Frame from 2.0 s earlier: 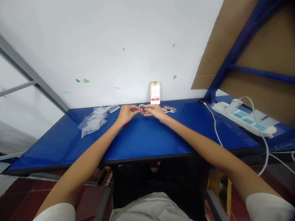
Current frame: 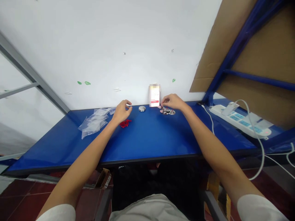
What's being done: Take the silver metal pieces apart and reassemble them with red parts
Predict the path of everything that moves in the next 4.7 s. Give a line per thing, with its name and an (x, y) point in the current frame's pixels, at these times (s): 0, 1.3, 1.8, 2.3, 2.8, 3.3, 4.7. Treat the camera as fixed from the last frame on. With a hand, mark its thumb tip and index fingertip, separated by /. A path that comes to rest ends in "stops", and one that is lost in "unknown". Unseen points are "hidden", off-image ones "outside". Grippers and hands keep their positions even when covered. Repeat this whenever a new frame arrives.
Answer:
round silver metal disc: hidden hidden (139, 109) (146, 106) (141, 108) (140, 110) (139, 110)
small red part: hidden hidden hidden (127, 122) (134, 112) (137, 112) (137, 110)
left hand: (131, 108)/(131, 105) (127, 109)/(129, 110) (127, 114)/(129, 116) (127, 122)/(128, 122) (135, 113)/(136, 113) (137, 112)/(139, 112) (140, 110)/(138, 110)
right hand: (163, 105)/(161, 106) (142, 110)/(140, 109) (141, 109)/(137, 106) (147, 109)/(145, 107) (145, 110)/(143, 109) (139, 109)/(139, 109) (138, 110)/(137, 109)

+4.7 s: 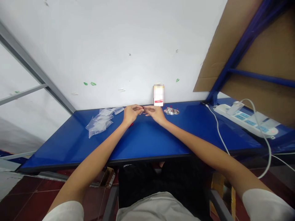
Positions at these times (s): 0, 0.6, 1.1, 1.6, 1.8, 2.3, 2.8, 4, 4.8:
round silver metal disc: (144, 110) (143, 110) (148, 110) (167, 112) (168, 113) hidden hidden hidden hidden
small red part: (142, 110) (144, 109) (149, 109) (169, 109) (169, 110) hidden hidden hidden hidden
left hand: (145, 109)/(143, 109) (145, 110)/(143, 110) (143, 110)/(141, 109) (137, 108)/(137, 107) (138, 109)/(137, 108) (131, 115)/(130, 117) (130, 120)/(130, 121) (131, 119)/(132, 118) (131, 119)/(131, 119)
right hand: (143, 110)/(142, 108) (145, 109)/(144, 108) (151, 109)/(149, 109) (170, 109)/(171, 110) (169, 110)/(171, 111) (149, 111)/(145, 108) (148, 111)/(146, 109) (148, 108)/(149, 107) (147, 105)/(150, 105)

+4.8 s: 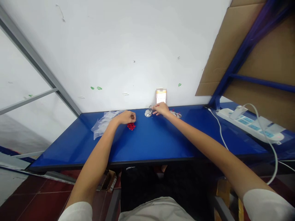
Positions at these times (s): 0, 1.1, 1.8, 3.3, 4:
round silver metal disc: (151, 109) (154, 115) (153, 113) (151, 112) (150, 114)
left hand: (134, 122)/(135, 122) (144, 117)/(149, 116) (144, 116)/(149, 111) (144, 110)/(143, 110) (145, 112)/(146, 112)

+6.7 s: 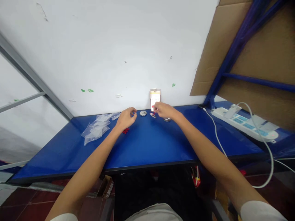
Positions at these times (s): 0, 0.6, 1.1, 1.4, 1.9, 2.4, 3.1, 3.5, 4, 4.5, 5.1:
round silver metal disc: (153, 115) (164, 115) hidden hidden hidden hidden hidden hidden hidden hidden hidden
round silver metal disc: hidden (142, 113) (142, 113) (142, 114) (145, 106) (142, 113) (140, 113) (139, 113) (140, 113) (146, 115) (163, 113)
small red part: hidden hidden hidden (126, 126) (127, 119) (137, 114) (138, 112) (139, 113) (140, 114) (146, 113) (163, 111)
left hand: (135, 114)/(137, 112) (129, 120)/(129, 121) (123, 125)/(128, 125) (124, 125)/(127, 126) (127, 122)/(127, 121) (138, 115)/(138, 114) (137, 113)/(138, 112) (137, 115)/(139, 115) (140, 114)/(140, 115) (139, 111)/(139, 113) (133, 111)/(134, 112)
right hand: (156, 111)/(155, 112) (158, 109)/(158, 110) (143, 117)/(140, 115) (145, 115)/(142, 114) (147, 109)/(144, 105) (143, 110)/(141, 111) (142, 111)/(140, 112) (140, 113)/(138, 112) (140, 114)/(139, 113) (146, 113)/(145, 114) (164, 111)/(164, 112)

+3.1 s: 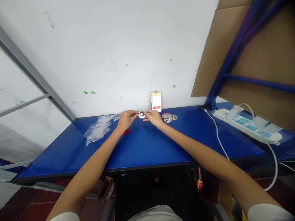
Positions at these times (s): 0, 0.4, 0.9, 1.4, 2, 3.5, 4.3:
round silver metal disc: (142, 114) (141, 114) (141, 114) (147, 117) (164, 115) hidden hidden
round silver metal disc: hidden hidden hidden hidden (144, 115) (144, 116) (146, 109)
small red part: (139, 114) (140, 114) (141, 115) (147, 115) (164, 112) hidden hidden
left hand: (138, 114)/(139, 114) (138, 116)/(140, 116) (141, 116)/(141, 116) (140, 112)/(140, 115) (134, 112)/(135, 113) (126, 130)/(128, 129) (129, 129)/(130, 129)
right hand: (143, 113)/(141, 113) (141, 114)/(139, 113) (141, 115)/(140, 114) (147, 114)/(146, 115) (165, 112)/(165, 114) (144, 116)/(144, 115) (148, 109)/(147, 108)

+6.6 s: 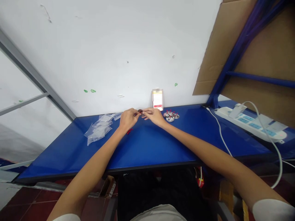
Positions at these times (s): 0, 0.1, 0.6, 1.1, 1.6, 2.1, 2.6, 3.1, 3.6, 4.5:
round silver metal disc: (141, 112) (140, 112) (142, 114) (145, 114) (164, 113) (167, 114) (164, 114) (165, 116) hidden hidden
small red part: (140, 114) (140, 114) (142, 114) (145, 112) (166, 111) (168, 112) (166, 112) (166, 114) hidden hidden
left hand: (140, 114)/(140, 115) (140, 114)/(140, 116) (142, 115)/(141, 116) (143, 113)/(141, 115) (140, 113)/(140, 113) (139, 115)/(140, 115) (139, 116)/(140, 117) (139, 116)/(140, 117) (125, 124)/(130, 125) (127, 128)/(128, 127)
right hand: (141, 113)/(141, 112) (141, 113)/(140, 113) (144, 114)/(140, 114) (146, 114)/(145, 115) (166, 110)/(166, 111) (168, 111)/(170, 112) (165, 112)/(166, 112) (166, 113)/(167, 114) (147, 117)/(145, 113) (150, 115)/(147, 115)

